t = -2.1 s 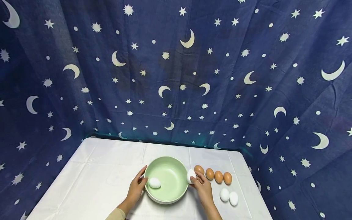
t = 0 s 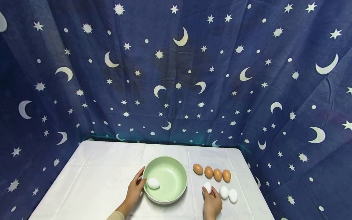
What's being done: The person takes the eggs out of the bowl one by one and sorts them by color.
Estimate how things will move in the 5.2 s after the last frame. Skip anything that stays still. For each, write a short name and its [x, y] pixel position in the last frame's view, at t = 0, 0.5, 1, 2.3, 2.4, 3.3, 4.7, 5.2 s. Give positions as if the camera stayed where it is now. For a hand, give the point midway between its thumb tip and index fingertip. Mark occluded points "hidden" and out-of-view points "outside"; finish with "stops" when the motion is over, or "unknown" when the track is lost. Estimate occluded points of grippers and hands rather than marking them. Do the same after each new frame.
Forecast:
right hand: [210, 189] [212, 190] [213, 191] [168, 168] [164, 168] [152, 183] stops

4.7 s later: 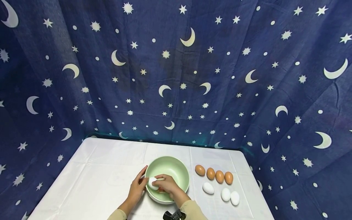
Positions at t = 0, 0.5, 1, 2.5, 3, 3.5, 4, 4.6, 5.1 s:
white egg: [154, 183] [155, 183] [164, 180] [197, 190] stops
right hand: [153, 183] [155, 182] [165, 179] [200, 188] [201, 189] stops

